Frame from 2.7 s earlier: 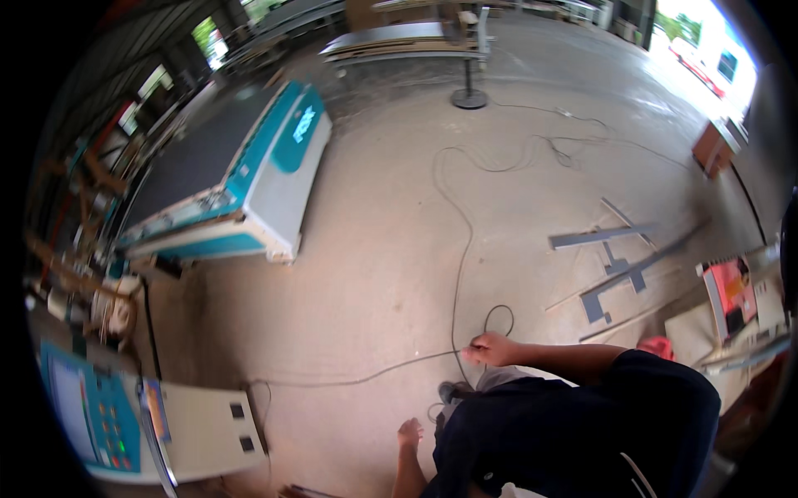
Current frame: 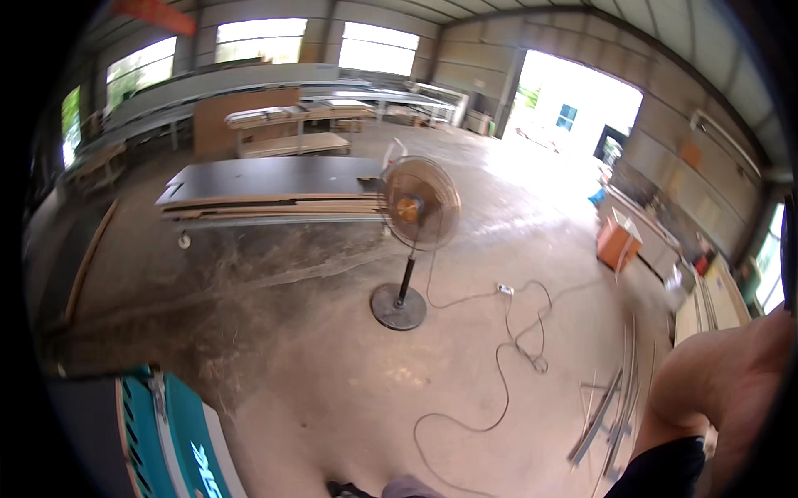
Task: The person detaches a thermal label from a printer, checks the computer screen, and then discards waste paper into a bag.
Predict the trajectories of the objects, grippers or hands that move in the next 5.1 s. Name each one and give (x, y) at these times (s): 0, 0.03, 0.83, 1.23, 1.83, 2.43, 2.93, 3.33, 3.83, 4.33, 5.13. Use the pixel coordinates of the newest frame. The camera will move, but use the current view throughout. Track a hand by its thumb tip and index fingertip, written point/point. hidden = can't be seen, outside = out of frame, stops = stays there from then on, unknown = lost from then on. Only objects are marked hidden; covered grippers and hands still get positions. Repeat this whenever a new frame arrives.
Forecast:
left hand: outside outside (276, 478)/(281, 481) outside/(303, 494) outside (368, 482)/(385, 489) (362, 404)/(364, 410) (324, 390)/(317, 394) (343, 400)/(339, 402) (351, 411)/(349, 407) (375, 374)/(377, 367)
right hand: (629, 478)/(737, 405) (634, 482)/(746, 406) (337, 466)/(329, 454) (322, 437)/(316, 427) (268, 445)/(258, 435) (252, 408)/(229, 376) (269, 426)/(271, 417) (316, 432)/(324, 424) (342, 430)/(353, 424) (348, 435)/(355, 430) (389, 369)/(391, 374)

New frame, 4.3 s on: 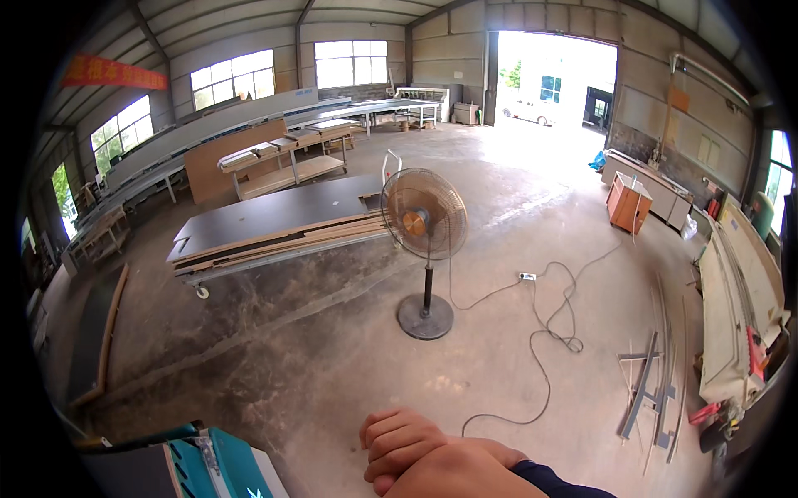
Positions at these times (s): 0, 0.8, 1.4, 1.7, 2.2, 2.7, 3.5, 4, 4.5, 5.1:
left hand: (377, 462)/(376, 455) (394, 421)/(398, 410) (460, 307)/(436, 324) (323, 271)/(305, 285) (215, 228)/(204, 232) (200, 201)/(194, 201) (136, 217)/(131, 215) (121, 220)/(118, 217) (118, 214)/(116, 211) (83, 241)/(81, 238)
right hand: (378, 485)/(385, 476) (405, 417)/(410, 417) (343, 373)/(341, 370) (263, 358)/(269, 353) (177, 307)/(187, 310) (162, 279)/(165, 281) (119, 273)/(123, 277) (106, 305)/(107, 306) (101, 286)/(103, 287) (83, 316)/(84, 315)

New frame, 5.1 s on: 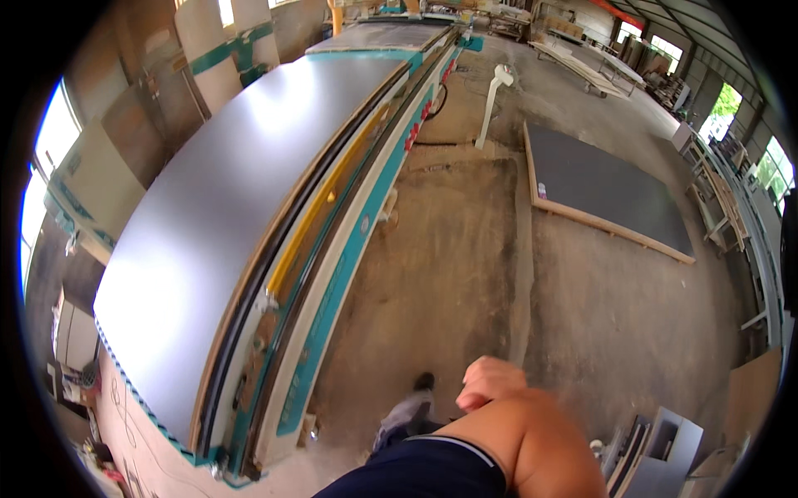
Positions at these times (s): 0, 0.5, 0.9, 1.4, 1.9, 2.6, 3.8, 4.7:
right hand: (463, 400)/(472, 399) (504, 297)/(504, 306) (551, 279)/(554, 288) (542, 229)/(545, 233) (543, 210)/(542, 213) (551, 138)/(551, 140) (544, 118)/(545, 120) (538, 90)/(537, 91)

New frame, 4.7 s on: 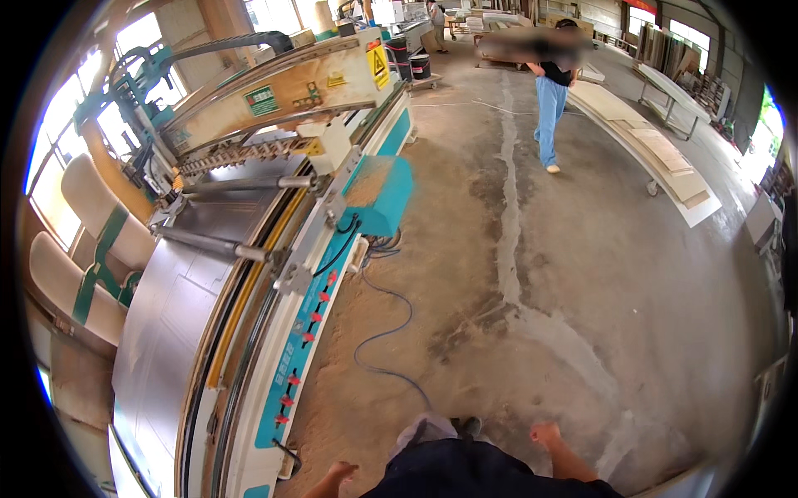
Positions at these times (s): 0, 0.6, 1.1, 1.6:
left hand: (359, 468)/(354, 474) (436, 272)/(433, 270) (430, 242)/(426, 249) (430, 193)/(431, 200)
right hand: (532, 440)/(529, 439) (550, 335)/(547, 336) (537, 243)/(537, 244) (501, 146)/(500, 149)

